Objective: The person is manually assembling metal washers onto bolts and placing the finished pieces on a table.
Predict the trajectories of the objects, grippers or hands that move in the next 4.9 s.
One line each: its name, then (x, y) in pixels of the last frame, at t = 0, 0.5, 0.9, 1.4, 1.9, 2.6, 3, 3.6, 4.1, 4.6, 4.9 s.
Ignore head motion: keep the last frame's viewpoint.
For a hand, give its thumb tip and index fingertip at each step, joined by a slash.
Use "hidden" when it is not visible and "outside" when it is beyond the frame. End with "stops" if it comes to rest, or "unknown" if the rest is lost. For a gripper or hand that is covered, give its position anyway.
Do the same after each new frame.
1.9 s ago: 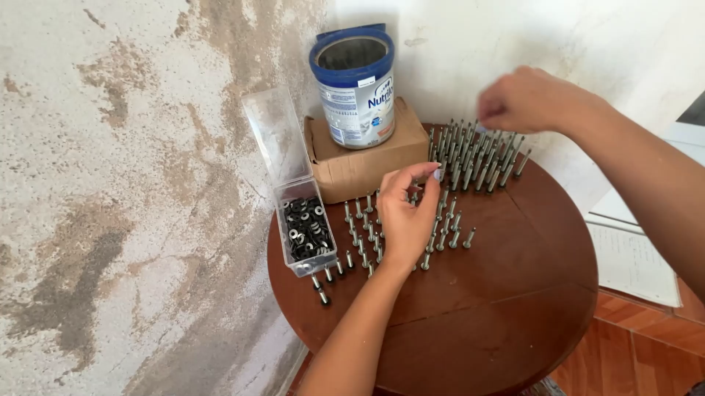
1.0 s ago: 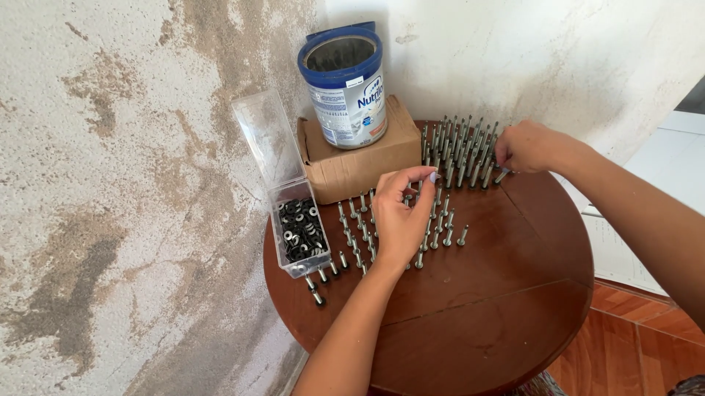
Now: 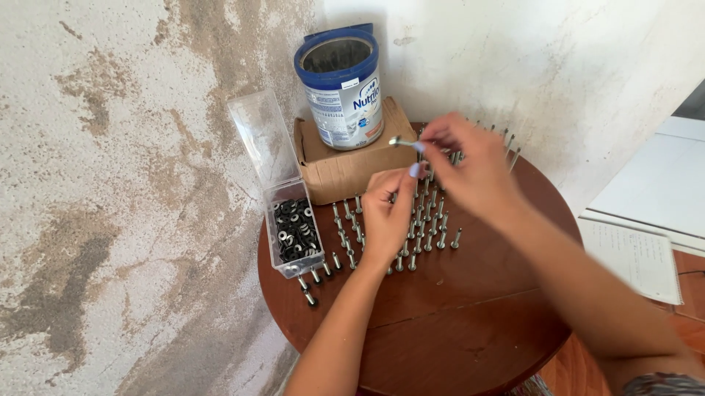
long silver bolt with washer: (407, 144) (401, 159) (408, 161) (419, 168) (405, 163) (404, 166) (407, 167) (423, 176) (426, 179) stops
left hand: (415, 168)/(428, 170) (398, 165)/(404, 157) (405, 170)/(404, 160) (414, 173)/(413, 160) (405, 168)/(402, 160) (405, 169)/(402, 161) (409, 170)/(404, 161) (424, 178)/(420, 164) (428, 181)/(424, 164) (434, 185)/(433, 169) (435, 185)/(433, 169)
right hand: (422, 151)/(417, 141) (414, 169)/(412, 163) (413, 179)/(399, 167) (412, 179)/(405, 170) (398, 193)/(392, 183) (398, 193)/(395, 189) (395, 194)/(399, 188) (409, 179)/(405, 172) (419, 172)/(413, 174) stops

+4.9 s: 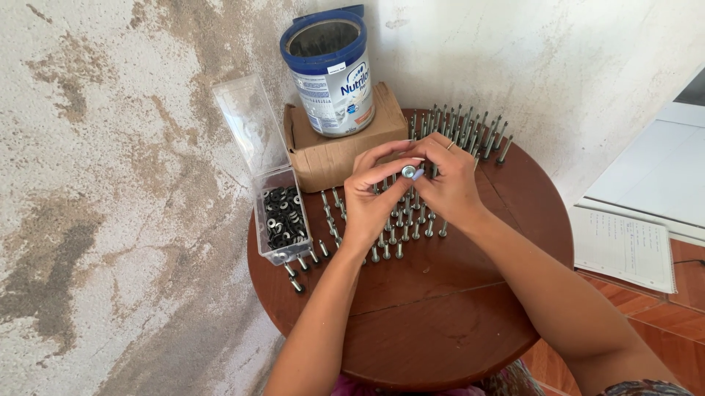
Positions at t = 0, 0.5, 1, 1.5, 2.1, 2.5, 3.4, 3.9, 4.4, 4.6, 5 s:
long silver bolt with washer: (409, 173) (404, 170) (385, 162) (376, 154) (330, 22) hidden hidden hidden hidden hidden hidden
long silver bolt with washer: (504, 151) (504, 151) (504, 151) (504, 151) (504, 151) (504, 151) (504, 151) (502, 153) (484, 169) (422, 143) (398, 154)
left hand: (421, 175)/(419, 159) (416, 170)/(413, 156) (396, 158)/(388, 146) (375, 148)/(370, 145) (409, 172)/(400, 149) (410, 177)/(411, 159) (409, 175)/(410, 162) (407, 176)/(411, 162) (419, 176)/(419, 163) (415, 169)/(422, 166) (401, 161)/(397, 157)
right hand: (402, 160)/(403, 161) (395, 167)/(408, 165) (389, 173)/(398, 169) (395, 167)/(386, 158) (335, 5)/(333, 9) (332, 39)/(324, 45) (505, 122)/(522, 117) (508, 146)/(502, 151) (490, 167)/(488, 176) (426, 150)/(417, 149) (405, 160)/(399, 152)

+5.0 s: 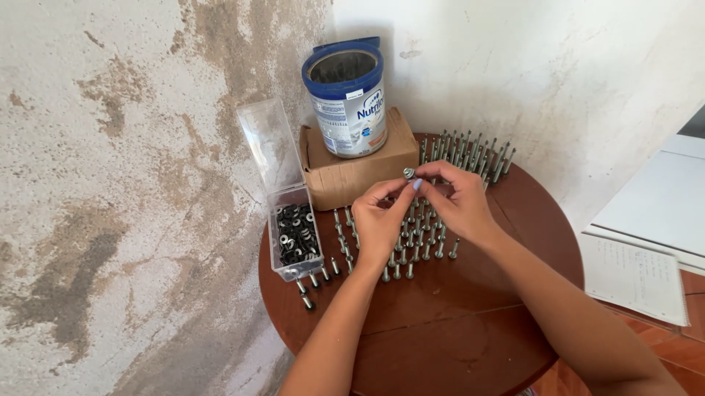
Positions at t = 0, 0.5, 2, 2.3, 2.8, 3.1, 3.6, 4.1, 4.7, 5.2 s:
long silver bolt with washer: (413, 176) (425, 180) (412, 185) (420, 187) (443, 206) (437, 204) (443, 210) (417, 189) (398, 187) (408, 189)
left hand: (417, 183)/(413, 179) (428, 187)/(418, 179) (419, 185)/(412, 175) (427, 191)/(421, 177) (438, 204)/(442, 197) (434, 200)/(438, 191) (441, 206)/(447, 198) (427, 189)/(427, 179) (417, 181)/(413, 173) (425, 186)/(419, 176)
right hand: (420, 182)/(414, 174) (416, 187)/(421, 177) (404, 199)/(407, 195) (407, 198)/(416, 196) (423, 187)/(425, 185) (423, 188)/(414, 181) (426, 188)/(424, 187) (406, 200)/(415, 203) (401, 206)/(395, 201) (399, 212)/(408, 207)

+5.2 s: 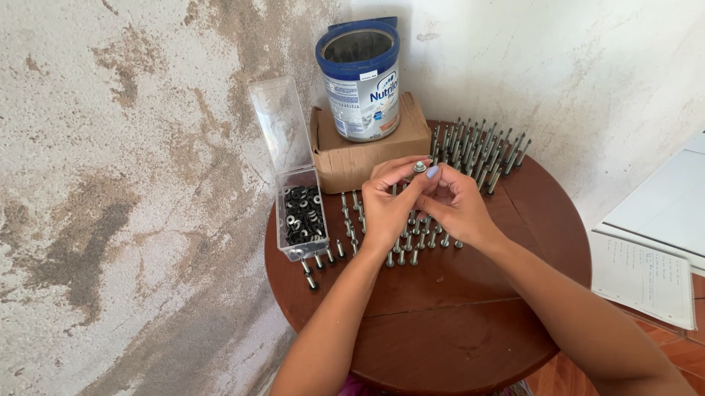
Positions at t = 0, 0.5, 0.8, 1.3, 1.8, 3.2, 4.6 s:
long silver bolt with washer: (421, 169) (412, 167) (415, 168) (413, 166) (418, 106) hidden hidden
long silver bolt with washer: (492, 181) (492, 181) (492, 181) (492, 181) (492, 181) (492, 181) (513, 195)
left hand: (437, 172)/(430, 162) (425, 165)/(423, 158) (428, 168)/(423, 159) (428, 167)/(424, 158) (431, 165)/(423, 153) (435, 183)/(441, 175) (438, 184)/(440, 178)
right hand: (408, 198)/(417, 194) (416, 185)/(407, 180) (412, 185)/(405, 183) (413, 191)/(414, 186) (429, 125)/(432, 115) (397, 33)/(393, 34) (524, 195)/(520, 192)

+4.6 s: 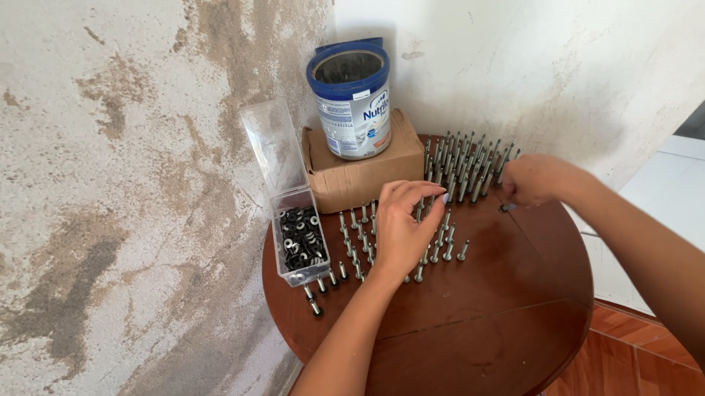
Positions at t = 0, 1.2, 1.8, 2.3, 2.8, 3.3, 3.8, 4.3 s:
long silver bolt with washer: (508, 204) (415, 179) (418, 180) (432, 184) (440, 198) (436, 192) (410, 182) (407, 186)
left hand: (440, 199)/(442, 193) (423, 183)/(414, 172) (425, 185)/(419, 174) (441, 193)/(433, 178) (445, 199)/(444, 187) (442, 196)/(439, 180) (421, 182)/(415, 173) (419, 182)/(414, 174)
right hand: (519, 203)/(514, 201) (417, 193)/(412, 182) (414, 198)/(409, 194) (419, 191)/(418, 185) (432, 184)/(428, 181) (425, 191)/(428, 190) (412, 201)/(400, 197) (409, 210)/(412, 202)

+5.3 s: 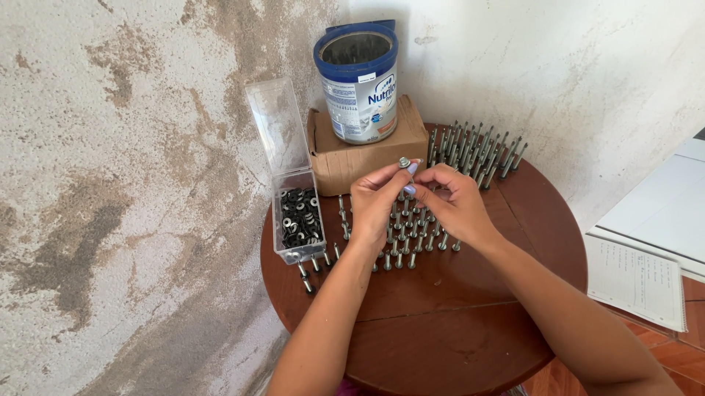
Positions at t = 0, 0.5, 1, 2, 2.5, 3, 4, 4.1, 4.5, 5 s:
long silver bolt with washer: (407, 169) (409, 171) (408, 169) (404, 114) (362, 36) hidden hidden hidden hidden hidden
long silver bolt with washer: (489, 176) (489, 176) (489, 176) (489, 176) (489, 176) (489, 176) (488, 178) (487, 179) (488, 157) (394, 149)
left hand: (417, 169)/(414, 159) (420, 170)/(416, 160) (419, 169)/(416, 160) (416, 161)/(408, 149) (419, 165)/(418, 158) (419, 168)/(417, 158) (422, 166)/(419, 161) (422, 166)/(418, 161) (424, 168)/(422, 163) (388, 157)/(387, 150)
right hand: (410, 188)/(410, 185) (405, 188)/(406, 186) (411, 183)/(402, 186) (421, 112)/(421, 105) (365, 30)/(365, 18) (375, 33)/(376, 32) (484, 170)/(479, 165) (484, 173)/(479, 171) (497, 149)/(496, 149) (418, 153)/(417, 147)

